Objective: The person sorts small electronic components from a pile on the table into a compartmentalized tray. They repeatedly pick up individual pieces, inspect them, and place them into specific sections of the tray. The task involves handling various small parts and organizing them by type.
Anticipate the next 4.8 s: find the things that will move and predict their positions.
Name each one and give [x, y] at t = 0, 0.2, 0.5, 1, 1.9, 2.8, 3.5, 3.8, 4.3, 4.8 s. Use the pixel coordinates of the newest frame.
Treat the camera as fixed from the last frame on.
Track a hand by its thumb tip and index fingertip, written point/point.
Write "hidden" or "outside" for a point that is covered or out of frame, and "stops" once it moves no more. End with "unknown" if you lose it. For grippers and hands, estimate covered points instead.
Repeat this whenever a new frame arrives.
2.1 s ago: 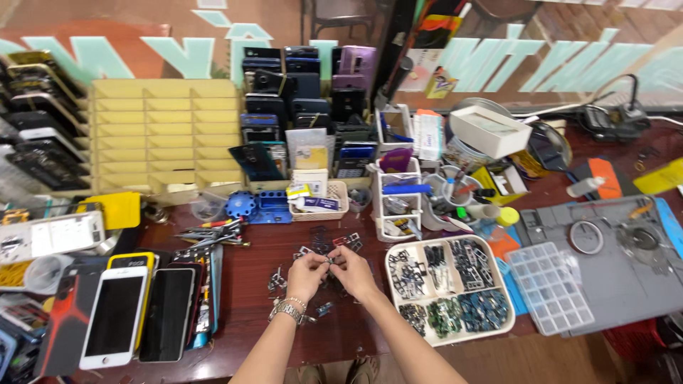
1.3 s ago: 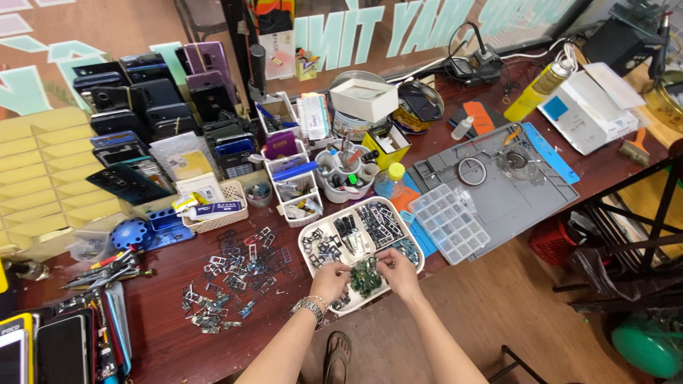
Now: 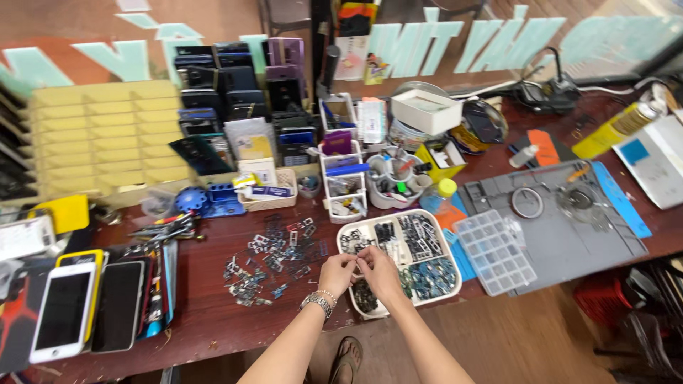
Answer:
small blue circuit board: hidden hidden hidden [250, 278] [266, 262] [296, 258] [297, 258] [290, 251] [359, 256] [408, 266]
left hand: [353, 261]/[357, 260] [327, 258]/[331, 258] [274, 260]/[274, 257] [243, 280]/[242, 273] [263, 260]/[264, 259] [289, 256]/[294, 252] [290, 253]/[295, 249] [283, 249]/[284, 245] [353, 252]/[353, 248] [400, 258]/[400, 254]
right hand: [359, 261]/[362, 258] [335, 259]/[336, 255] [297, 267]/[299, 260] [258, 283]/[258, 269] [272, 263]/[275, 264] [305, 257]/[301, 256] [312, 263]/[310, 259] [314, 262]/[314, 254] [364, 264]/[363, 255] [414, 273]/[413, 265]

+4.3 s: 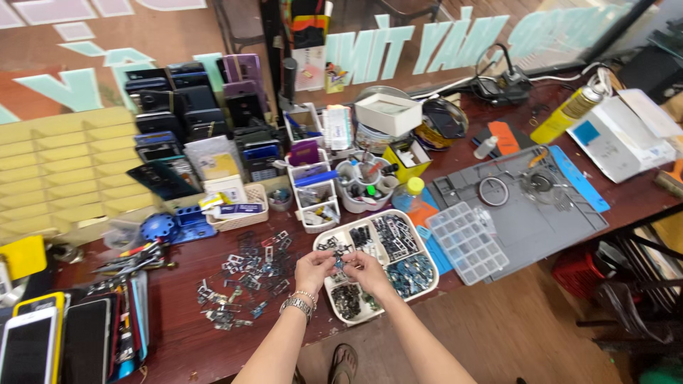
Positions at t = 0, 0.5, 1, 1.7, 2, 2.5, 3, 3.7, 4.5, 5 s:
small blue circuit board: [339, 262] [389, 266] [411, 269] hidden hidden hidden hidden hidden hidden hidden
black SIM card tray: hidden hidden hidden hidden hidden hidden [272, 247] [276, 244] [374, 245] [382, 228]
left hand: [333, 259]/[333, 255] [381, 259]/[380, 255] [402, 278]/[403, 272] [298, 266]/[302, 262] [269, 270]/[267, 268] [260, 266]/[258, 262] [264, 250]/[257, 236] [273, 248]/[273, 244] [367, 249]/[366, 247] [375, 241]/[376, 230]
right hand: [345, 269]/[343, 261] [396, 272]/[394, 264] [418, 273]/[420, 264] [317, 267]/[317, 260] [304, 267]/[306, 261] [273, 260]/[274, 245] [273, 258]/[276, 239] [279, 244]/[283, 239] [374, 249]/[377, 248] [390, 230]/[392, 224]

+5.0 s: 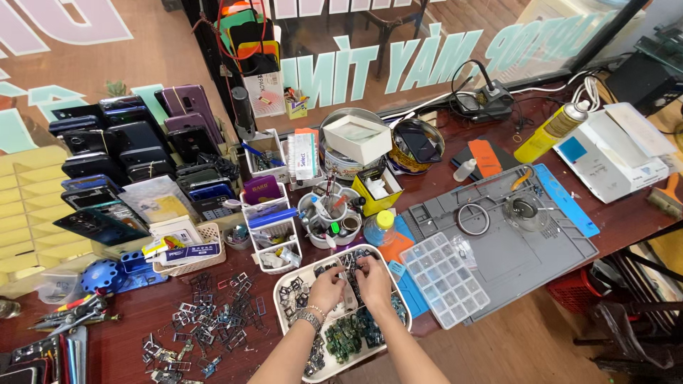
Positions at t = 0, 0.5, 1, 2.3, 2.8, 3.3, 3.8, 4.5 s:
small blue circuit board: hidden hidden hidden [224, 314] [229, 311] [261, 310] [366, 310] [392, 320]
left hand: [343, 283]/[346, 269] [335, 284]/[338, 273] [258, 294]/[264, 288] [219, 315]/[220, 308] [223, 313]/[223, 311] [259, 309]/[260, 306] [348, 313]/[349, 305] [377, 332]/[386, 314]
right hand: [359, 272]/[361, 264] [353, 271]/[351, 263] [274, 302]/[274, 287] [227, 320]/[231, 302] [240, 309]/[236, 298] [262, 314]/[264, 305] [373, 316]/[377, 309] [396, 326]/[403, 314]

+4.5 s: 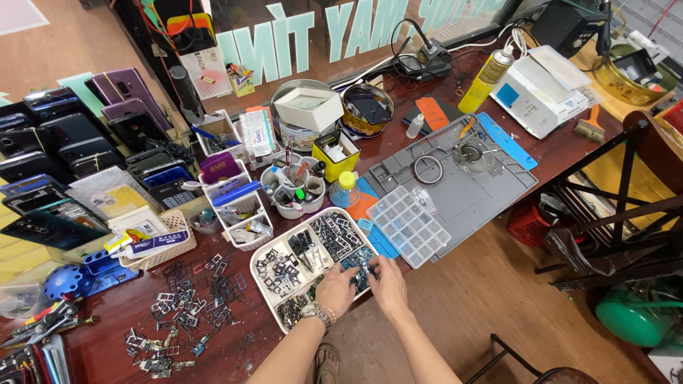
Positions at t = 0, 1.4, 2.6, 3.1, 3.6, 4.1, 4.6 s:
small blue circuit board: hidden [196, 310] [248, 296] [337, 272] [375, 267] hidden hidden
left hand: [352, 286]/[358, 269] [188, 313]/[188, 308] [252, 302]/[250, 301] [312, 283]/[310, 280] [358, 284]/[365, 273] [343, 272]/[344, 261] [284, 275]/[287, 268]
right hand: [368, 277]/[373, 265] [210, 323]/[210, 316] [252, 299]/[252, 293] [339, 273]/[342, 265] [377, 269]/[381, 262] [352, 265]/[358, 259] [289, 270]/[292, 264]

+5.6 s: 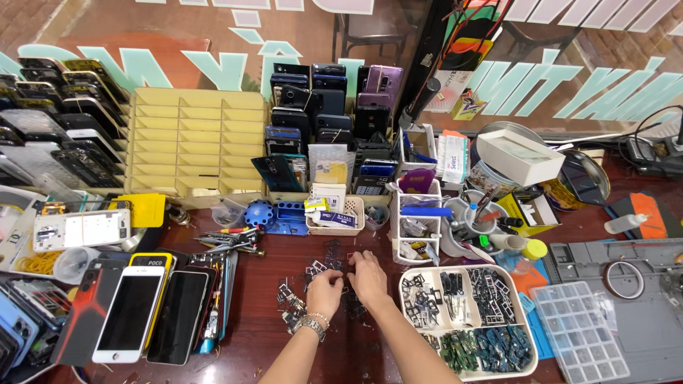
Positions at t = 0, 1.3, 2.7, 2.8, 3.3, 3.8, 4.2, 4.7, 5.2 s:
dark SIM card tray: hidden [358, 260] [436, 286] [446, 288] [485, 289] hidden hidden hidden hidden
left hand: [340, 279]/[340, 274] [361, 266]/[354, 257] [429, 292]/[428, 292] [437, 294]/[436, 293] [472, 303]/[471, 296] [444, 290]/[449, 288] [375, 282]/[378, 280] [312, 276]/[308, 272] [305, 270]/[301, 260]
right hand: [351, 277]/[354, 263] [387, 271]/[388, 269] [438, 295]/[440, 289] [448, 294]/[445, 292] [491, 294]/[490, 286] [458, 294]/[457, 287] [402, 290]/[403, 283] [343, 284]/[347, 275] [322, 266]/[328, 258]

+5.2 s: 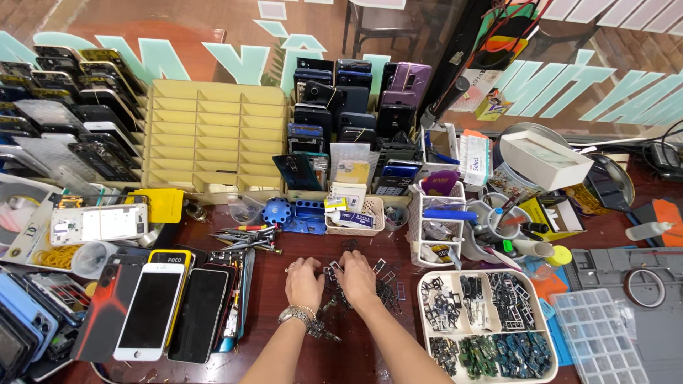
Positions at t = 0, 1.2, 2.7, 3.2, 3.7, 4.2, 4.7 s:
silver SIM card tray: [335, 268] [344, 270] [440, 309] [453, 314] [476, 309] hidden hidden
left hand: [321, 276]/[317, 267] [334, 268]/[333, 265] [432, 300]/[432, 299] [447, 309]/[446, 307] [433, 300]/[434, 298] [392, 291]/[393, 288] [337, 279]/[335, 276]
right hand: [338, 273]/[344, 265] [351, 274]/[348, 271] [454, 313]/[445, 311] [454, 318]/[453, 315] [479, 307]/[475, 302] [412, 297]/[412, 292] [364, 286]/[362, 282]

